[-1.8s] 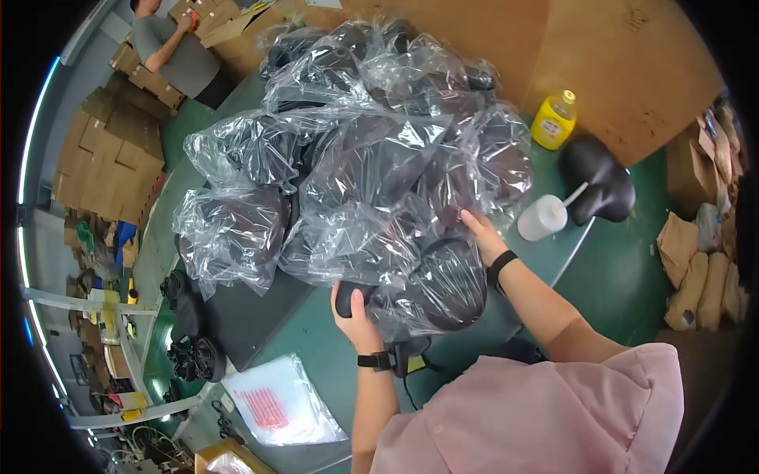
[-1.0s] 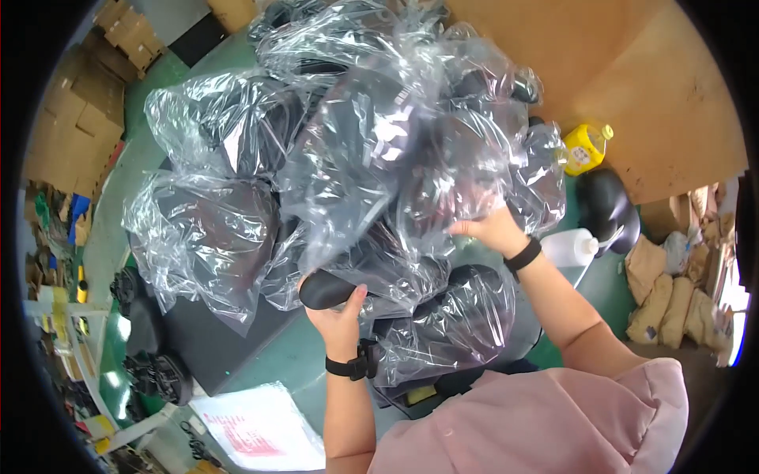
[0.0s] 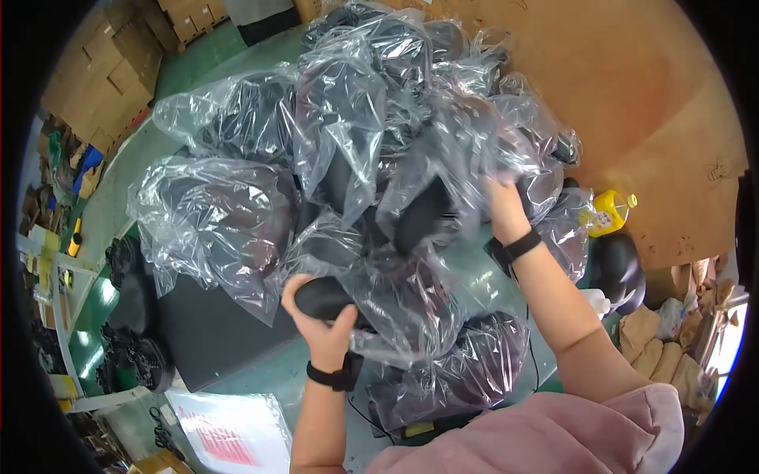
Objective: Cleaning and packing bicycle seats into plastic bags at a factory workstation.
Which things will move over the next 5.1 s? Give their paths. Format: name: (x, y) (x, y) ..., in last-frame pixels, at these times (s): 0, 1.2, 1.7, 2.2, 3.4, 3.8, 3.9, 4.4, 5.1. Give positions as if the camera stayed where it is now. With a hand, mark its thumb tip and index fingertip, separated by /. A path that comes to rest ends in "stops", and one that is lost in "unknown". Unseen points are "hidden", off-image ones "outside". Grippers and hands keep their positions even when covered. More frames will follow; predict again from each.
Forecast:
bicycle seat in clear bag: (382, 302) (297, 163) (297, 179) (298, 190) stops
bicycle seat in clear bag: (445, 172) hidden (429, 131) (429, 131) (429, 131) (429, 131) (429, 131) (429, 134) (419, 185)
bicycle seat in clear bag: (457, 367) (457, 367) (457, 367) (457, 367) (459, 350) (251, 18) (256, 2) (254, 20) hidden
bicycle seat in clear bag: (563, 239) (563, 239) (563, 239) (563, 239) (517, 165) (399, 17) (377, 4) (403, 1) hidden
bicycle seat in clear bag: (530, 178) (530, 178) (530, 178) (530, 178) (530, 178) (530, 178) (530, 178) (513, 159) (542, 201)
left hand: (345, 303)/(301, 274) (227, 110)/(234, 119) (235, 173)/(236, 168) (387, 395)/(359, 354) (414, 324)/(417, 322) unknown
right hand: (475, 176)/(472, 163) (246, 55)/(268, 38) (391, 32)/(375, 27) unknown

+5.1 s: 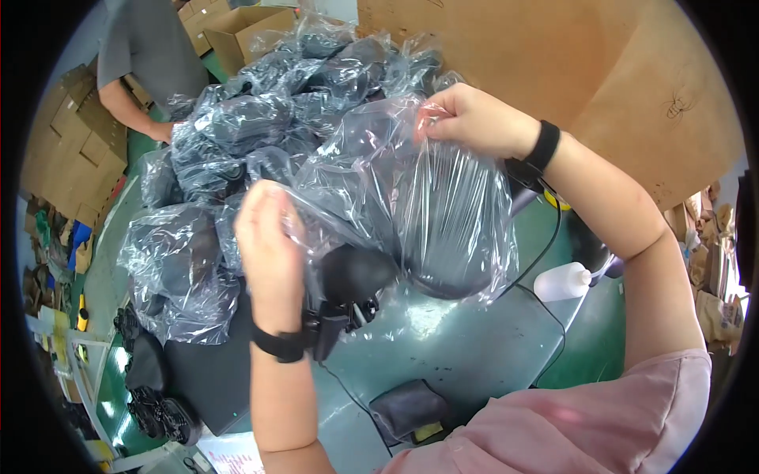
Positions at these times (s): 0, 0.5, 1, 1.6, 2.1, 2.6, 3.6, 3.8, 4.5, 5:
bicycle seat in clear bag: (344, 225) (205, 117) (154, 190) hidden hidden hidden hidden hidden hidden hidden
bicycle seat in clear bag: (451, 213) (296, 36) (293, 49) hidden hidden hidden hidden hidden hidden hidden
gray and yellow cloth: (409, 411) (409, 411) (409, 411) (409, 411) (398, 387) (398, 404) stops
black bicycle seat: (177, 421) (177, 421) (177, 421) (177, 421) (177, 421) (177, 421) outside outside (335, 425) (332, 429)
left hand: (276, 187)/(289, 206) (170, 68)/(163, 59) (268, 387)/(262, 370) outside outside outside outside outside outside/(307, 468) (310, 468)/(309, 473)
right hand: (426, 131)/(415, 132) (314, 14)/(319, 6) (368, 160)/(364, 161) (414, 456)/(399, 448) (416, 393)/(396, 388) (567, 452)/(562, 424) outside outside (377, 461)/(379, 437) (352, 466)/(353, 453)

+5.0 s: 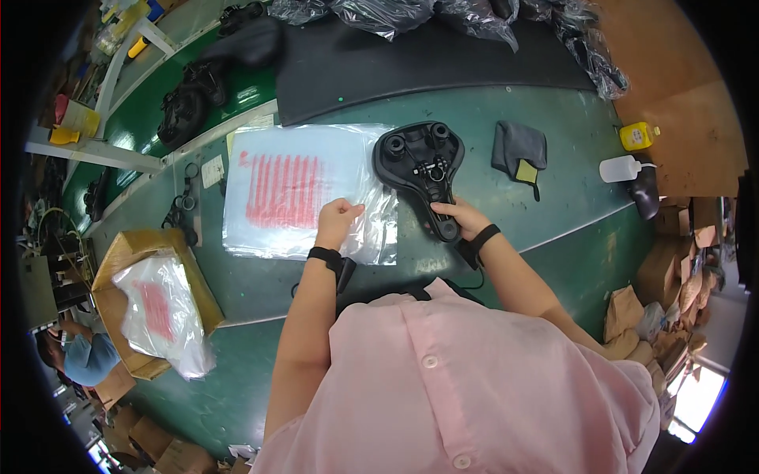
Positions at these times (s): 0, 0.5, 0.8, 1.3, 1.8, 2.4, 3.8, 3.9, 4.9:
black bicycle seat: (421, 168) (383, 161) (328, 163) (331, 159) (309, 196) (379, 172) hidden hidden hidden
black bicycle seat: (251, 44) (251, 44) (251, 44) (251, 44) (251, 44) (251, 44) (278, 62) (276, 75) (386, 161)
clear plastic bag with red print: (308, 192) (302, 193) (296, 199) (297, 216) (289, 195) (391, 153) hidden hidden hidden
left hand: (361, 208)/(353, 216) (339, 209)/(335, 208) (302, 222)/(298, 224) (273, 218)/(277, 221) (311, 240)/(319, 226) (369, 256)/(381, 250) (270, 92)/(251, 78) (272, 108)/(256, 88) (402, 222)/(404, 187)
right hand: (434, 204)/(428, 202) (403, 209)/(392, 194) (343, 200)/(344, 183) (353, 211)/(354, 177) (352, 230)/(345, 208) (418, 207)/(407, 208) (383, 93)/(382, 88) (378, 91)/(371, 98) (412, 185)/(403, 192)

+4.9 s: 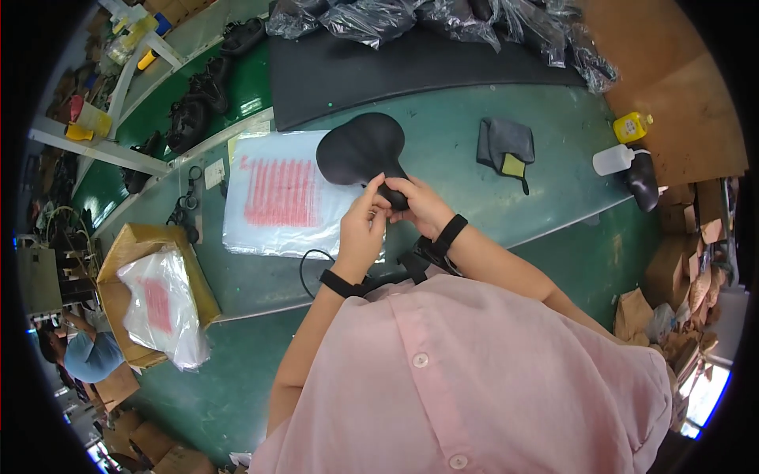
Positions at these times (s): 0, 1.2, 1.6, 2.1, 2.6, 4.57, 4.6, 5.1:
black bicycle seat: (363, 153) (290, 120) (324, 137) (421, 143) (440, 165) (360, 119) (361, 117) (304, 192)
clear plastic bag with red print: (296, 196) (296, 196) (296, 196) (296, 196) (303, 192) (298, 188) (299, 188) (285, 176)
left hand: (383, 212)/(382, 178) (266, 150)/(283, 134) (312, 143)/(327, 140) (359, 201)/(341, 170) (366, 206)/(363, 199) (274, 201)/(273, 206) (278, 199)/(276, 205) (278, 196)/(279, 184)
right hand: (392, 177)/(384, 185) (398, 183)/(359, 225) (382, 190)/(353, 239) (426, 175)/(428, 174) (443, 203)/(445, 200) (375, 167)/(381, 147) (377, 166)/(384, 144) (358, 207)/(350, 184)

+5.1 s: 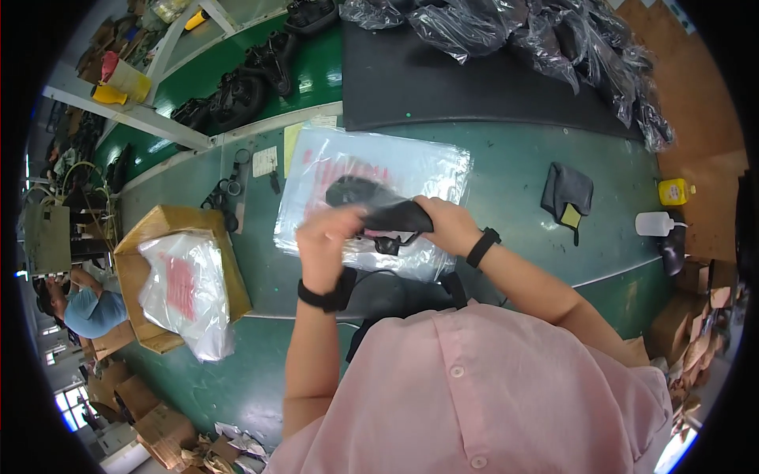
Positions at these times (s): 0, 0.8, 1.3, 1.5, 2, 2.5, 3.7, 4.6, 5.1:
black bicycle seat: (374, 210) (555, 56) hidden hidden hidden hidden hidden hidden hidden
black bicycle seat: (274, 59) (274, 59) (268, 58) (279, 60) (468, 138) (566, 196) (522, 227) (518, 192) (518, 223)
clear plastic bag with red print: (368, 199) (537, 38) hidden hidden hidden hidden hidden hidden hidden
left hand: (355, 219)/(358, 206) (314, 124)/(317, 129) (289, 84)/(268, 97) (285, 87)/(281, 96) (414, 237)/(408, 222) (441, 240)/(423, 210) (407, 219)/(412, 221) (535, 261)/(558, 217) (429, 164)/(429, 168)
right hand: (422, 231)/(418, 206) (570, 82)/(560, 78) (457, 159)/(450, 152) (436, 187)/(425, 185) (472, 166)/(445, 161) (537, 219)/(508, 205) (528, 264)/(512, 251) (541, 251)/(499, 248) (557, 273)/(504, 276)

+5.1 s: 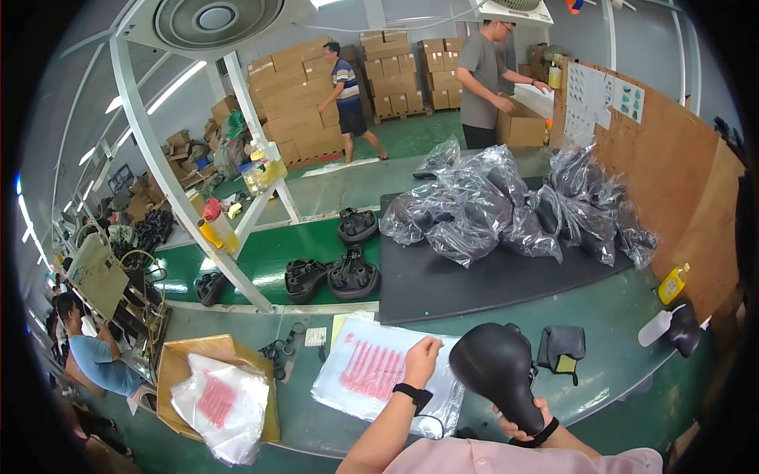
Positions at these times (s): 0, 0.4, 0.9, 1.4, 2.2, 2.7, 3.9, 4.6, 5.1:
black bicycle seat: (496, 367) (513, 364) (503, 379) (502, 378) (505, 378) (509, 374) (452, 362) (420, 354) (442, 340)
left hand: (439, 343)/(440, 346) (392, 383)/(389, 381) (481, 385)/(478, 400) (496, 383)/(492, 395) (464, 390)/(459, 389) (443, 396)/(435, 387) (430, 394)/(429, 391) (426, 388)/(427, 383) (322, 370)/(326, 370)
right hand: (540, 398)/(497, 412) (514, 398)/(527, 381) (525, 393)/(526, 394) (523, 383)/(519, 388) (531, 382)/(531, 397) (505, 411)/(518, 397) (466, 405)/(470, 381) (440, 391)/(433, 377) (455, 376)/(456, 356)

